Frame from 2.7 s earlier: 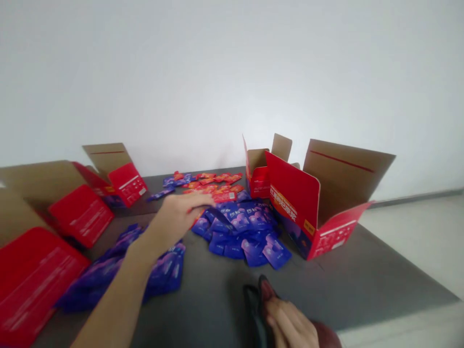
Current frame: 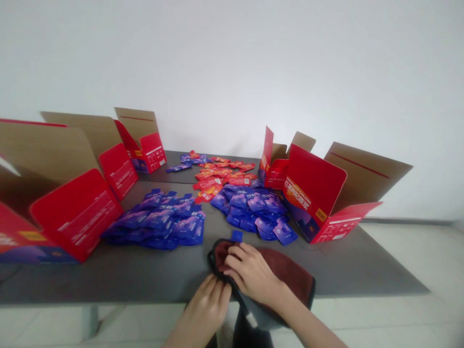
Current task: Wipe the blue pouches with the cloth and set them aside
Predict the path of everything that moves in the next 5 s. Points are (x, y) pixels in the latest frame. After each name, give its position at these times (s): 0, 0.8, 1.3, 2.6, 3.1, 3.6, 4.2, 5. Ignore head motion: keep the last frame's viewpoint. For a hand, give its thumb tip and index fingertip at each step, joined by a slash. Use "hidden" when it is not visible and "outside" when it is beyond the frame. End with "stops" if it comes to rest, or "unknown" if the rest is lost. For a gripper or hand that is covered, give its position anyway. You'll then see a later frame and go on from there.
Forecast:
brown and grey cloth: (270, 284) (266, 285) (258, 276) (268, 284) (267, 271) (269, 263) (274, 291) (269, 285)
blue pouch: (235, 247) (233, 247) (228, 270) (237, 250) (235, 265) (237, 262) (235, 266) (237, 251)
left hand: (214, 294)/(228, 282) (222, 295)/(233, 288) (224, 296)/(237, 287) (224, 299)/(238, 286) (225, 296)/(241, 286) (233, 290)/(245, 286) (217, 281)/(223, 268) (229, 293)/(237, 293)
right hand: (227, 269)/(227, 267) (225, 265)/(226, 265) (227, 248)/(227, 249) (234, 259)/(232, 260) (234, 239)/(234, 240) (232, 235)/(230, 235) (257, 246)/(252, 249) (235, 253)/(232, 253)

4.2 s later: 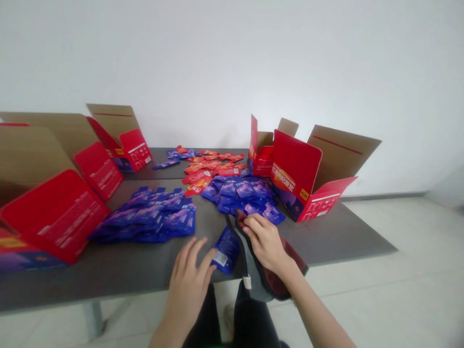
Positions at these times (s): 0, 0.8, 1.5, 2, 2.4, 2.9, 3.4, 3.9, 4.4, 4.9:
brown and grey cloth: (261, 265) (258, 262) (259, 255) (257, 244) (267, 263) (258, 248) (253, 242) (265, 250) (274, 242) (269, 258)
blue pouch: (227, 249) (228, 236) (228, 252) (231, 250) (231, 234) (228, 250) (228, 248) (229, 248) (211, 240) (217, 239)
left hand: (210, 264)/(215, 253) (223, 274)/(231, 273) (225, 275)/(235, 272) (227, 273)/(236, 269) (225, 277)/(234, 274) (228, 275)/(237, 272) (228, 274)/(237, 272) (229, 273)/(237, 274) (202, 255)/(196, 250) (207, 259)/(217, 253)
right hand: (245, 228)/(241, 232) (225, 237)/(223, 238) (227, 235)/(225, 236) (221, 221)/(220, 222) (231, 248)/(226, 251) (223, 224)/(222, 224) (219, 221)/(217, 221) (227, 231)/(226, 233) (279, 209)/(274, 211) (267, 227)/(261, 226)

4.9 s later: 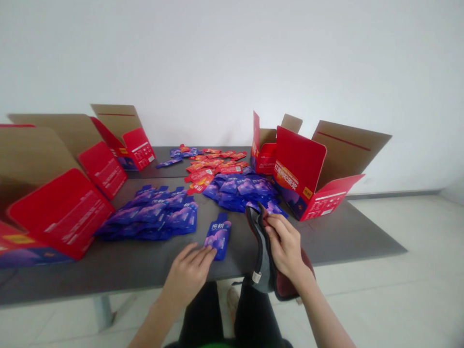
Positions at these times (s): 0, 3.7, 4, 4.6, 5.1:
brown and grey cloth: (270, 257) hidden (307, 273) (272, 265) (273, 258)
blue pouch: (169, 163) (274, 192) (247, 245) (238, 240) (237, 249)
left hand: (207, 257)/(217, 251) (250, 196)/(265, 190) (216, 252)/(243, 243) (234, 267)/(242, 262) (231, 276)/(239, 263)

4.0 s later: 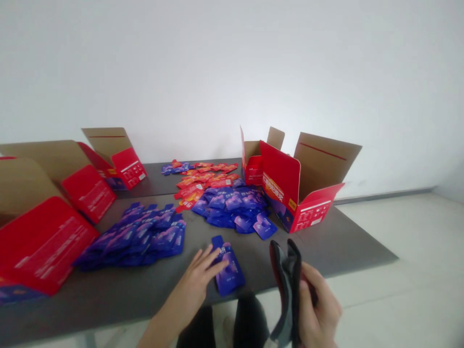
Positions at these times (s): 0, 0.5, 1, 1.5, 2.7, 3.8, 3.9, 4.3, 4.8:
brown and grey cloth: (288, 295) (254, 287) (259, 277) (259, 283) (249, 286) (251, 266) (244, 270) (245, 284) (241, 278)
blue pouch: (228, 267) (222, 262) (221, 273) (220, 271) (224, 253) (222, 276) (217, 260) (204, 257) (199, 257)
left hand: (200, 276)/(228, 263) (219, 292)/(228, 284) (215, 302)/(225, 286) (216, 303)/(224, 290) (215, 302)/(222, 299) (212, 286)/(222, 284) (205, 275)/(210, 275) (195, 280)/(196, 263) (189, 295)/(208, 279)
right hand: (301, 281)/(293, 270) (240, 267)/(235, 266) (225, 249)/(223, 249) (220, 261)/(217, 264) (214, 265)/(211, 266) (220, 234)/(219, 236) (231, 226)/(229, 229) (233, 240)/(231, 246) (204, 255)/(201, 255)

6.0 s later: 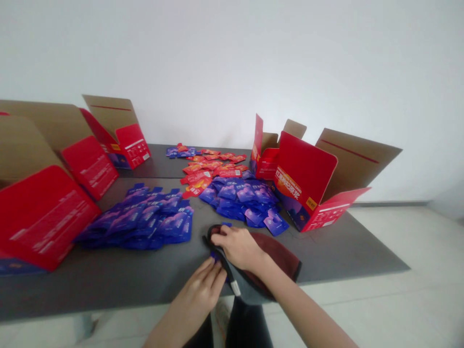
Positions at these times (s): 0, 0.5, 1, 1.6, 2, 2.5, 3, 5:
brown and grey cloth: (257, 267) (254, 274) (259, 251) (262, 276) (262, 276) (264, 271) (263, 270) hidden
blue pouch: (218, 251) (226, 236) (217, 245) (216, 249) (159, 184) (139, 214) (129, 218) hidden
left hand: (209, 284)/(226, 271) (212, 283)/(225, 276) (198, 255)/(202, 250) (203, 269)/(217, 259) (140, 204)/(145, 190) (127, 226)/(136, 219) (118, 223)/(122, 210) (186, 158)/(186, 156)
right hand: (219, 243)/(215, 243) (216, 251)/(211, 252) (259, 214)/(253, 217) (261, 237)/(255, 241) (262, 242)/(255, 243) (264, 242)/(256, 242) (265, 241)/(257, 238) unknown

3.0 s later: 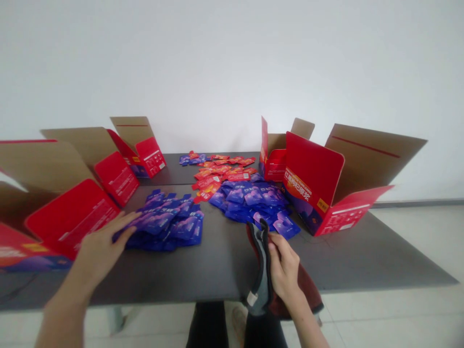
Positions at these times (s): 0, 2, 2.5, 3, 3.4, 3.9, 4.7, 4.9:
brown and grey cloth: (270, 275) hidden hidden (274, 251) (311, 290) (267, 287) (264, 289) (264, 271)
blue pouch: hidden (190, 171) (193, 159) (222, 183) (229, 249) (224, 242) (234, 240) (227, 256)
left hand: (137, 226)/(141, 214) (198, 164)/(197, 162) (199, 153)/(195, 153) (224, 162)/(221, 164) (224, 235)/(217, 221) (225, 271)/(234, 268) (220, 285)/(230, 283) (223, 282)/(233, 272)

